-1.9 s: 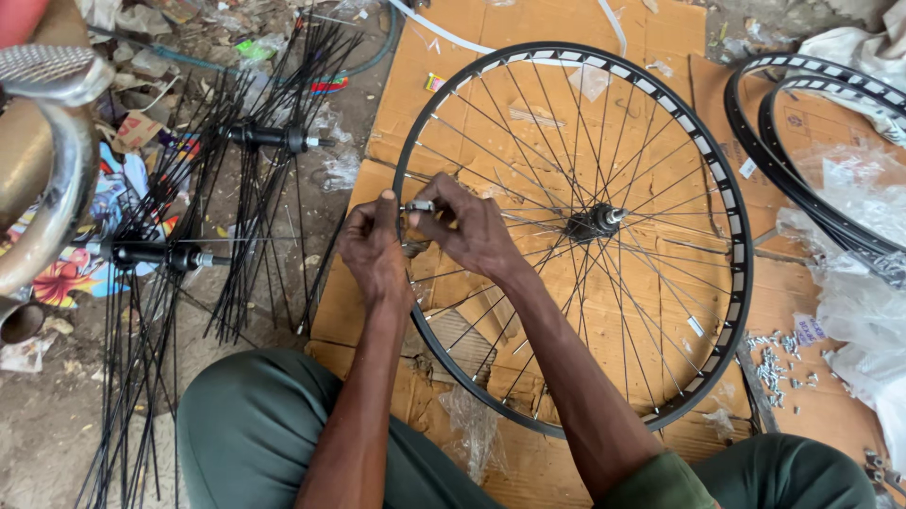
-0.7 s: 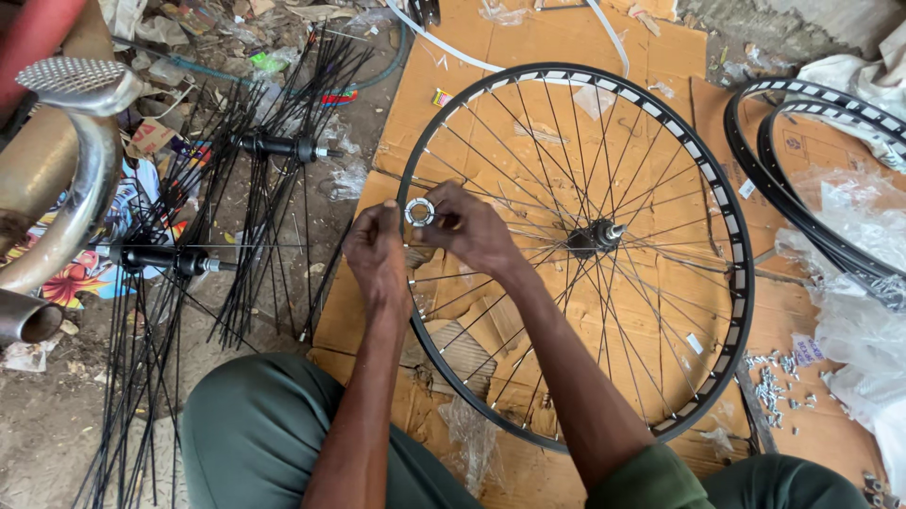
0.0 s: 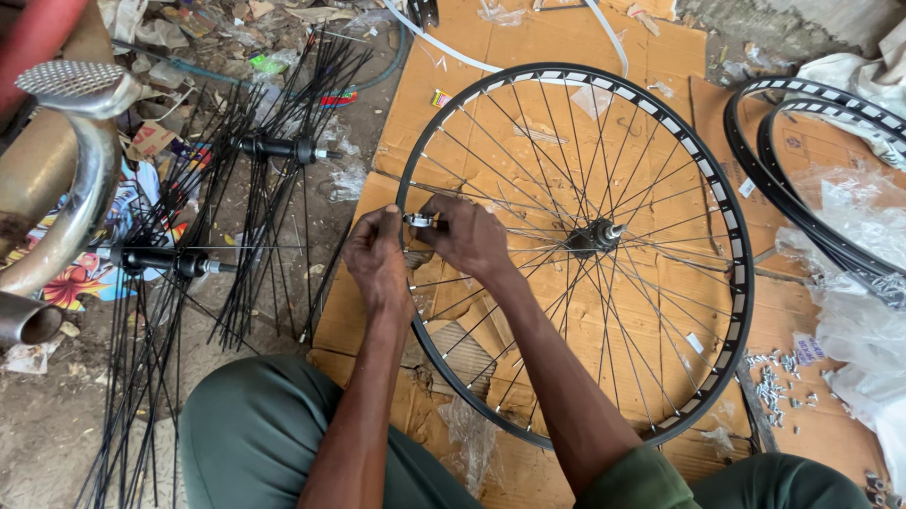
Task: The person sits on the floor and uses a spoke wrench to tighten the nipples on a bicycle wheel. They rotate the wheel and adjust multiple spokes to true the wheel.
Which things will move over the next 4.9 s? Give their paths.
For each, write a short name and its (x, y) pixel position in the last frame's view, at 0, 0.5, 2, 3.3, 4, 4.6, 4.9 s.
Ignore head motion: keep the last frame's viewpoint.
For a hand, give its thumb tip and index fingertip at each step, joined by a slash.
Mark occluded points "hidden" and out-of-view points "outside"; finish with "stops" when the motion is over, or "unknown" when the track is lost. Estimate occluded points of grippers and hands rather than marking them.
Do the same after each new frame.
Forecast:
round silver spoke wrench: (419, 221) (419, 218) (415, 219) (419, 219) (442, 232) (422, 248) (421, 252)
left hand: (390, 207)/(400, 217) (389, 207)/(400, 215) (387, 212)/(392, 216) (389, 204)/(390, 219) (368, 207)/(389, 231) (388, 205)/(393, 237) (385, 204)/(388, 239)
right hand: (424, 238)/(433, 223) (414, 244)/(429, 225) (408, 239)/(429, 231) (420, 204)/(434, 217) (440, 251)/(441, 218) (414, 269)/(423, 242) (428, 266)/(432, 243)

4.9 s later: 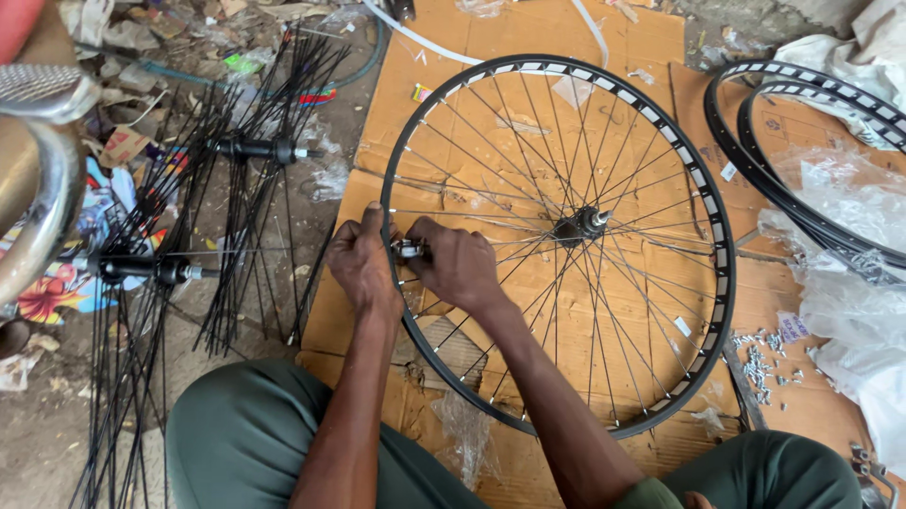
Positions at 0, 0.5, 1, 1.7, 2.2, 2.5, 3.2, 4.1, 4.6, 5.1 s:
round silver spoke wrench: (409, 249) (405, 246) (405, 240) (406, 245) (408, 246) (410, 242) (406, 243) (405, 244) (427, 273) (407, 226)
left hand: (370, 202)/(374, 237) (368, 202)/(375, 233) (370, 201)/(379, 234) (370, 201)/(379, 233) (371, 200)/(379, 234) (373, 201)/(380, 236) (371, 202)/(376, 236) (370, 199)/(376, 234) (369, 196)/(374, 234) (376, 191)/(393, 221)
right hand: (416, 263)/(420, 239) (403, 275)/(413, 244) (398, 253)/(407, 239) (421, 243)/(423, 227) (423, 244)/(431, 231) (404, 260)/(416, 243) (404, 235)/(423, 245) (408, 266)/(419, 255) (431, 291)/(417, 261) (406, 239)/(416, 223)

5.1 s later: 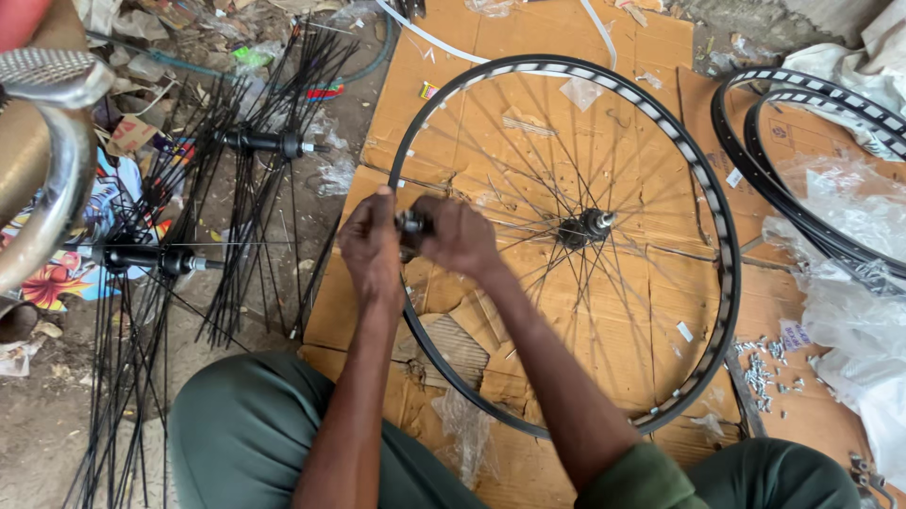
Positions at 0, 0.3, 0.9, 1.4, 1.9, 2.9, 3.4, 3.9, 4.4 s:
right hand: (410, 236)/(420, 221) (420, 225)/(426, 209) (405, 232)/(414, 204) (398, 216)/(408, 213) (410, 213)/(425, 203) (414, 223)/(426, 214) (401, 213)/(414, 209) (404, 230)/(404, 221) (403, 217)/(433, 206)

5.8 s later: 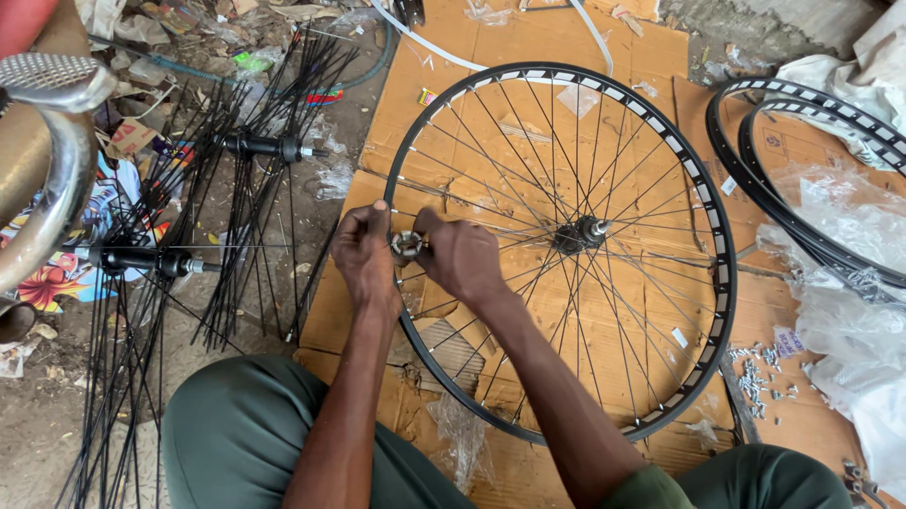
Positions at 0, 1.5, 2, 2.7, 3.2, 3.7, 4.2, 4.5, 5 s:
round silver spoke wrench: (406, 243) (406, 244) (408, 245) (409, 243) (410, 242) (415, 184) (436, 173) (427, 211) (408, 213)
right hand: (422, 252)/(433, 232) (408, 275)/(413, 243) (404, 263)/(415, 240) (414, 226)/(426, 235) (416, 244)/(420, 222) (408, 203)/(428, 174) (415, 174)/(437, 170) (420, 231)/(426, 202) (414, 237)/(424, 214)

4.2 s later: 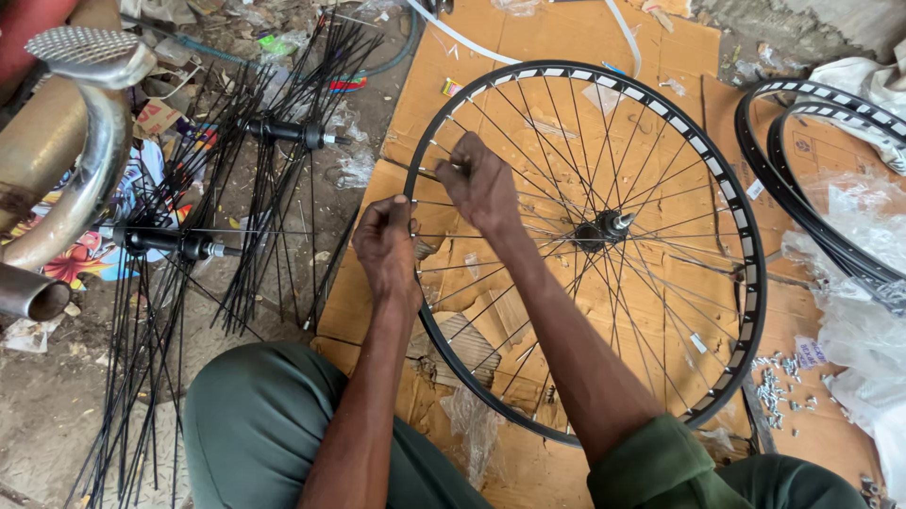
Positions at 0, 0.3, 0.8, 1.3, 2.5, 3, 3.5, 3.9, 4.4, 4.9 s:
round silver spoke wrench: (456, 165) (446, 203) (426, 204) stops
right hand: (435, 166)/(457, 163) (438, 223)/(445, 195) (432, 230)/(443, 206) (423, 218)/(434, 195) (422, 227)/(439, 208) (420, 229)/(429, 209) (425, 199)/(438, 180) (421, 219)/(435, 195) (421, 224)/(438, 219) (435, 194)/(448, 210)

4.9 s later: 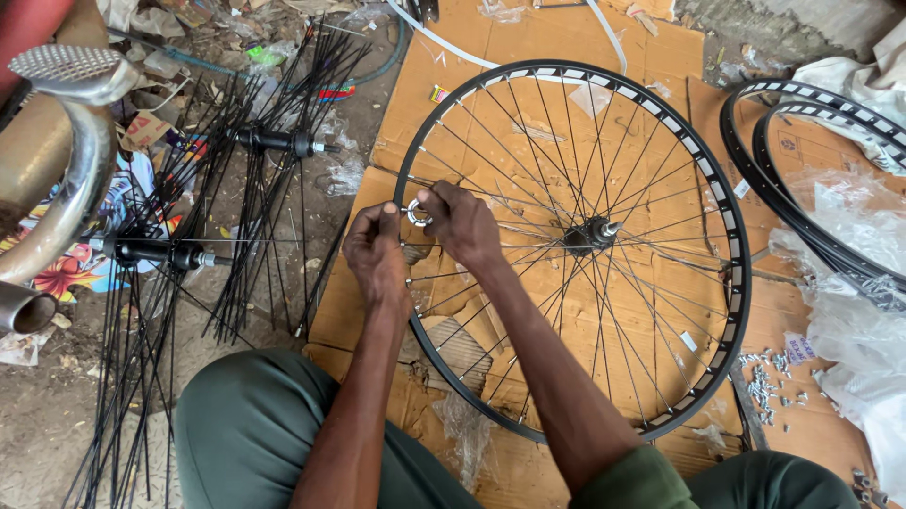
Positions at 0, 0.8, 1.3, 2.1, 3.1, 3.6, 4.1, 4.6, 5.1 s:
round silver spoke wrench: (420, 212) (427, 248) (417, 242) stops
right hand: (426, 199)/(440, 215) (426, 256)/(422, 233) (407, 250)/(417, 229) (417, 248)/(432, 217) (418, 258)/(427, 239) (419, 253)/(428, 238) (418, 250)/(430, 233) (409, 259)/(425, 254) (426, 226)/(438, 241)

